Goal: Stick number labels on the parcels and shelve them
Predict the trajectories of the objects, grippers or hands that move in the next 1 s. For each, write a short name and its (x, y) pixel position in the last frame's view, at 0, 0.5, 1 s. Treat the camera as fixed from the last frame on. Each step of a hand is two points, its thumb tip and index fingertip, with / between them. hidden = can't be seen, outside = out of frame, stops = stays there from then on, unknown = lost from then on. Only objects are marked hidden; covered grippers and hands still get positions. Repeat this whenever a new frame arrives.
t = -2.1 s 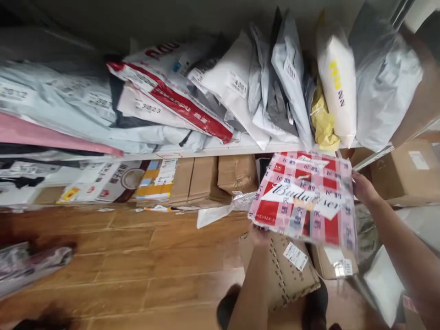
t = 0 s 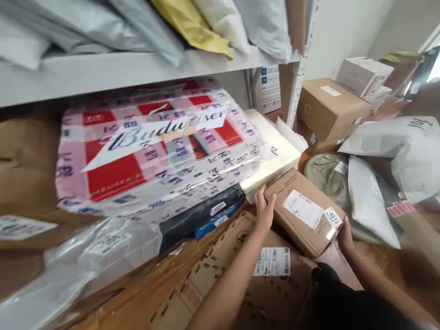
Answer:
small brown cardboard box with white labels: (305, 211) (393, 189) (361, 102)
left hand: (273, 197)/(267, 189) (310, 187)/(293, 170) (331, 150)/(337, 136)

